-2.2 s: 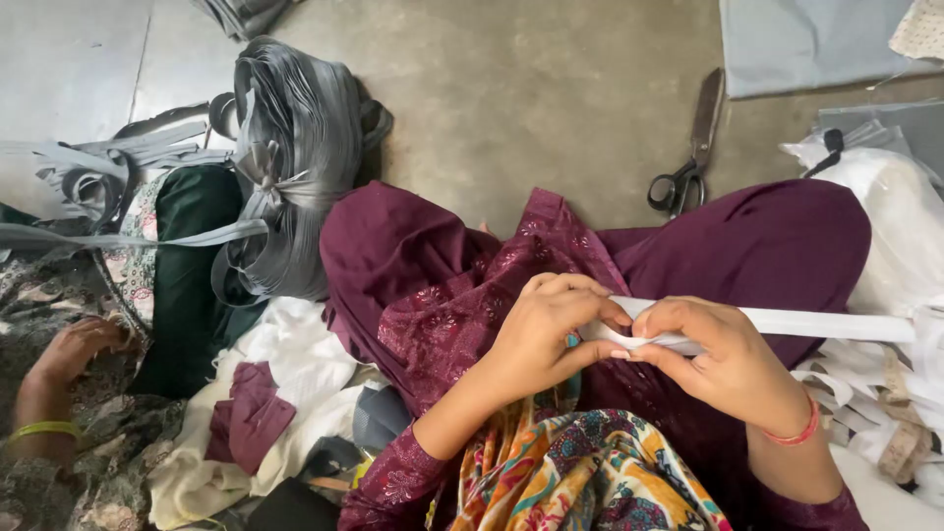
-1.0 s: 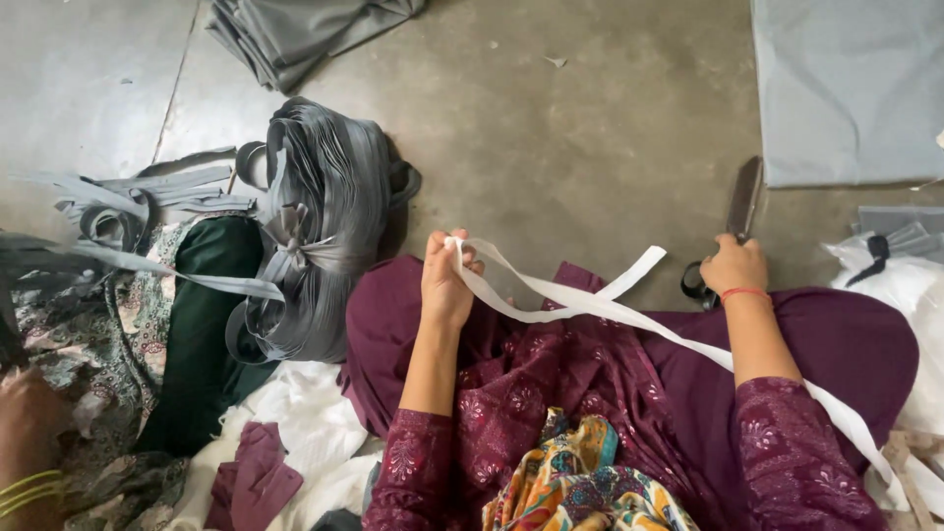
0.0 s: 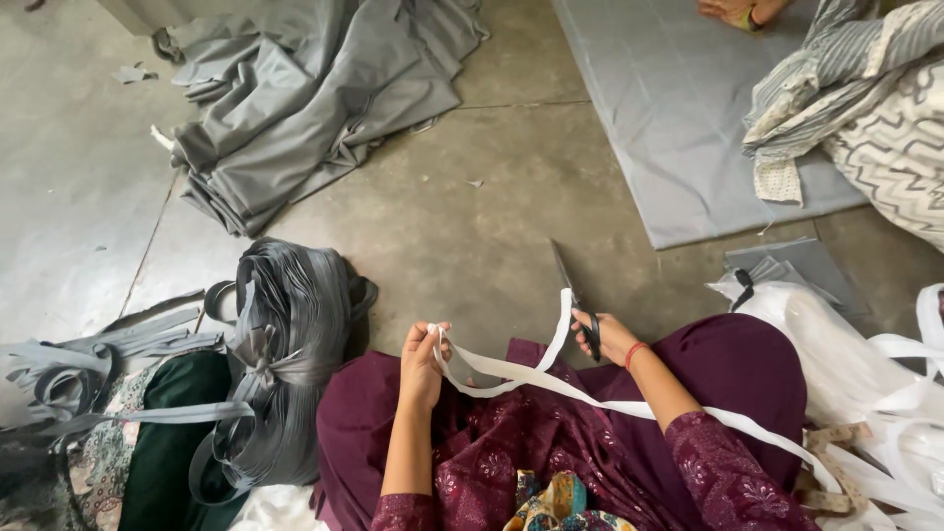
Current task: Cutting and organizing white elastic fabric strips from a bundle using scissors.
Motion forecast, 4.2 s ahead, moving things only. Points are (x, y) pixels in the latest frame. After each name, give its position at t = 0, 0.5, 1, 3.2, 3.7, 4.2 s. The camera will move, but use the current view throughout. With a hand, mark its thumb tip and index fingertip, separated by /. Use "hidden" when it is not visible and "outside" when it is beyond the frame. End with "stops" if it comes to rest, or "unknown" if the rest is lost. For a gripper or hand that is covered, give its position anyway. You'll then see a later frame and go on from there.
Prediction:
large black-handled scissors: (578, 305) (619, 420) hidden hidden (597, 523) (597, 523)
long white elastic strip: (612, 404) (597, 417) (650, 413) (615, 423) (625, 412) (657, 429)
short white elastic strip pieces: hidden hidden hidden (524, 380) (514, 368) (507, 392)
left hand: (434, 329)/(432, 331) (474, 342)/(472, 339) (509, 367)/(509, 364) (507, 371)/(512, 357) (485, 350)/(486, 334) (439, 355)/(432, 344)
right hand: (577, 312)/(576, 327) (639, 462)/(622, 452) unknown

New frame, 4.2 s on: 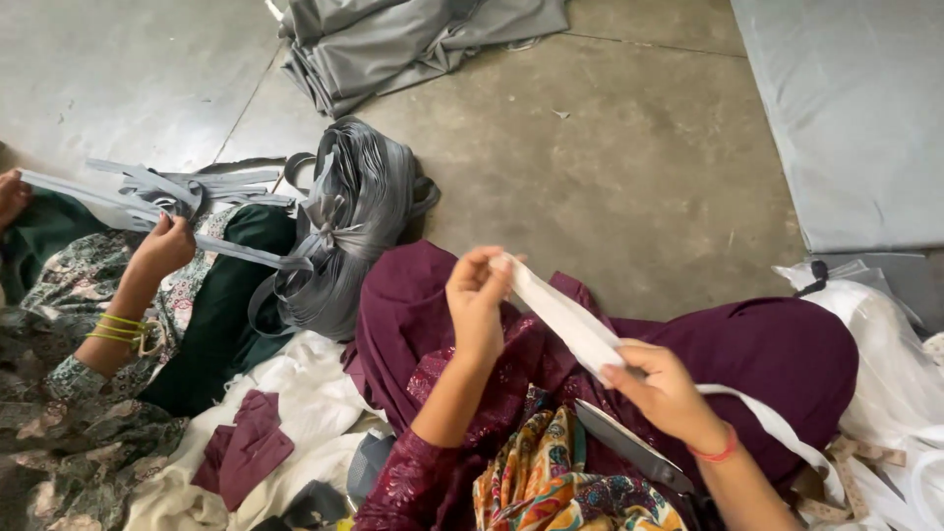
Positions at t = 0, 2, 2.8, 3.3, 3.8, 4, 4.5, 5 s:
long white elastic strip: (708, 389) (662, 319) (653, 278) (658, 279) (650, 273) (591, 333) (582, 311) (609, 306)
short white elastic strip pieces: (561, 317) (540, 273) (563, 271) (566, 274) (562, 290) (539, 308) (554, 313) (577, 307)
left hand: (505, 263)/(501, 252) (473, 243)/(468, 232) (509, 270)/(504, 259) (518, 274)/(514, 262) (534, 296)/(528, 283) (480, 272)/(473, 261) (387, 269)/(382, 263) (386, 268)/(382, 262)
right hand: (608, 369)/(604, 368) (794, 335)/(795, 273) unknown

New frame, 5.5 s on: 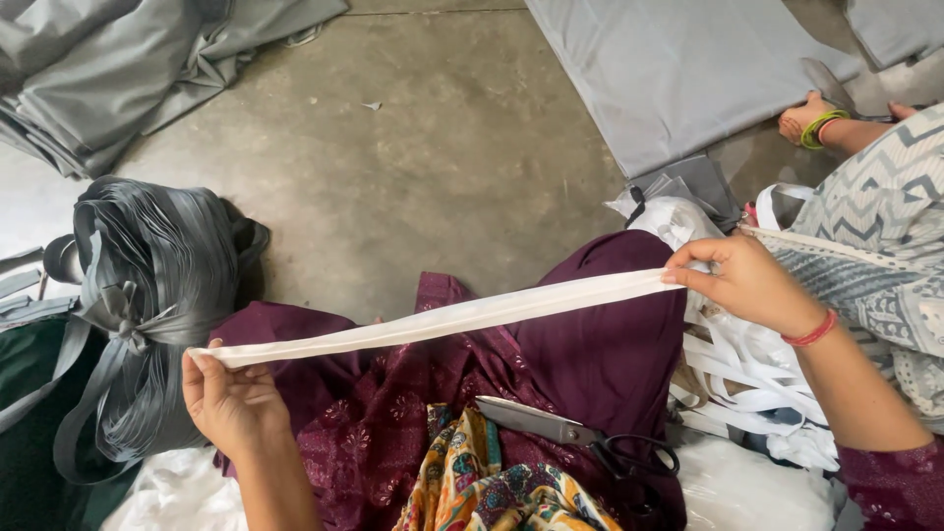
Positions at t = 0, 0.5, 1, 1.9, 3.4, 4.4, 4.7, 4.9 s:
large black-handled scissors: (580, 435) (580, 435) (580, 435) (580, 435) (591, 431) (593, 412) (577, 406) (570, 404)
long white elastic strip: (465, 310) (465, 311) (498, 285) (551, 333) (553, 288) (568, 282) (582, 279) (582, 279)
short white elastic strip pieces: (435, 327) (435, 329) (356, 336) (471, 297) (454, 288) (437, 269) (444, 276) (448, 281)
left hand: (197, 360)/(192, 352) (201, 356)/(195, 349) (118, 388)/(115, 385) (527, 356)/(519, 339) (439, 312)/(436, 310) (471, 329)/(468, 325) (503, 355)/(496, 326) (509, 363)/(511, 348)
right hand: (669, 278)/(668, 276) (668, 285)/(662, 276) (681, 284)/(677, 273) (543, 348)/(542, 334) (648, 481)/(640, 444) (664, 463)/(617, 434) (646, 451)/(596, 421) (643, 444)/(585, 422)

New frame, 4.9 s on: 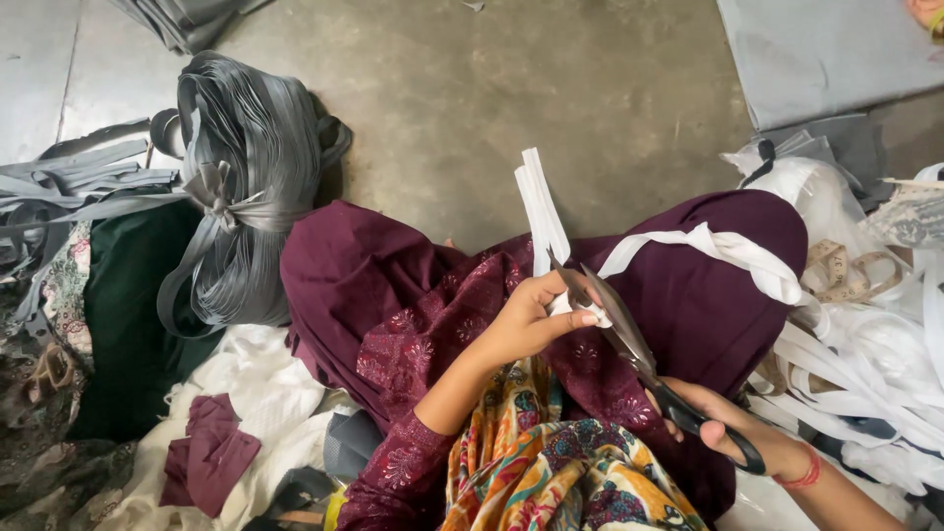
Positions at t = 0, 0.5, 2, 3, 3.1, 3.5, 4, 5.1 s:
large black-handled scissors: (649, 372) (640, 364) (710, 382) stops
long white elastic strip: (701, 239) (701, 239) (714, 235) (604, 307) (609, 308) (676, 283) (624, 275) (647, 269)
short white elastic strip pieces: (543, 218) (545, 222) (497, 228) (398, 272) (398, 276) (396, 269) (423, 259) (408, 243)
left hand: (593, 316)/(598, 301) (583, 320)/(585, 301) (525, 271)/(513, 263) (274, 250)/(269, 247) (272, 252)/(265, 249) (224, 267)/(222, 264) (262, 261)/(253, 260) (269, 236)/(260, 236)
right hand: (722, 429)/(650, 392) (683, 426)/(680, 430) (535, 308)/(543, 286) (725, 351)/(735, 314) (718, 364)/(731, 335) (882, 309)/(869, 305) unknown

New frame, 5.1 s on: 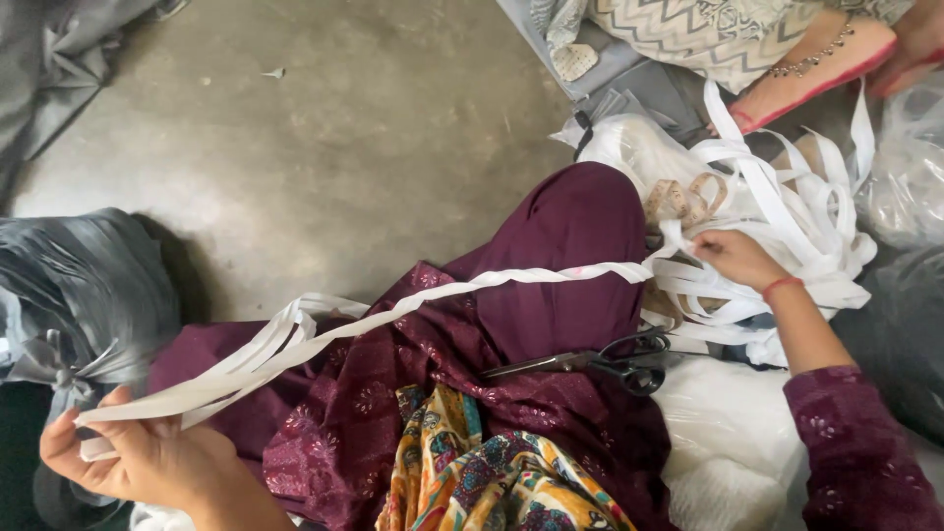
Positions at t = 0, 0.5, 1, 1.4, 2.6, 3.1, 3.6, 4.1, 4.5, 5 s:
long white elastic strip: (501, 277) (517, 210) (619, 261) (537, 242) (547, 240) (534, 272) (553, 282) (556, 291) (531, 299) (536, 300)
short white elastic strip pieces: (265, 350) (208, 382) (143, 419) (424, 350) (311, 334) (312, 329) (312, 336) (380, 313) (372, 325) (380, 330)
right hand: (694, 252)/(692, 250) (884, 97)/(853, 118) (881, 61)/(855, 76) (509, 304)/(520, 317) (788, 157)/(787, 182) unknown

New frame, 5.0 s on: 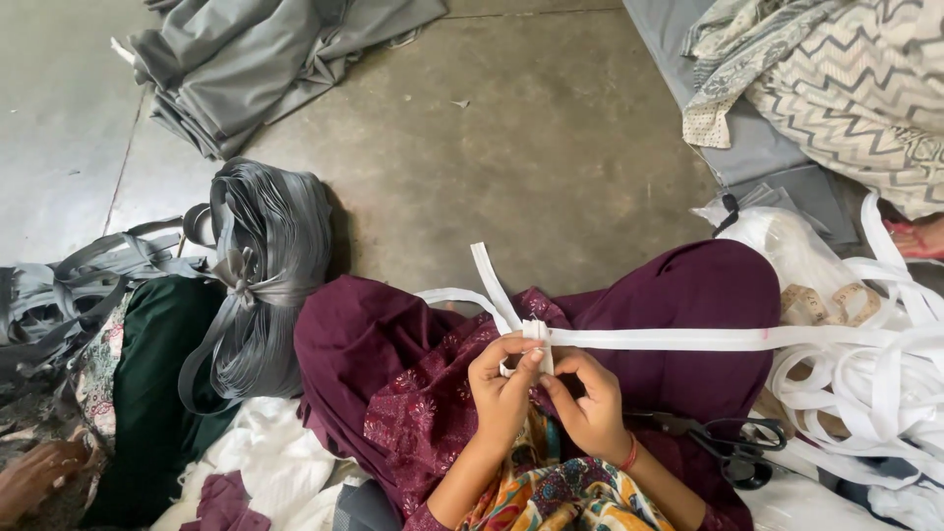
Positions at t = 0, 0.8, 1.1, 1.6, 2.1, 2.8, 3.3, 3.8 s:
long white elastic strip: (664, 339) (667, 335) (676, 333) (672, 335) (666, 335) (569, 362) (576, 347) (572, 336)
short white elastic strip pieces: (509, 317) (514, 319) (513, 322) (513, 332) (468, 342) (412, 340) stops
left hand: (538, 351)/(539, 347) (527, 341)/(527, 337) (504, 332)/(502, 320) (497, 331)/(497, 320) (405, 315)/(404, 305) (272, 336)/(273, 328) (279, 333)/(281, 327) (282, 335)/(284, 331)
right hand: (546, 374)/(550, 371) (537, 383)/(529, 374) (533, 380)/(540, 382) (523, 398)/(538, 395) (581, 414)/(594, 418) (770, 395)/(775, 406) (814, 363)/(862, 378) (798, 352)/(794, 340)

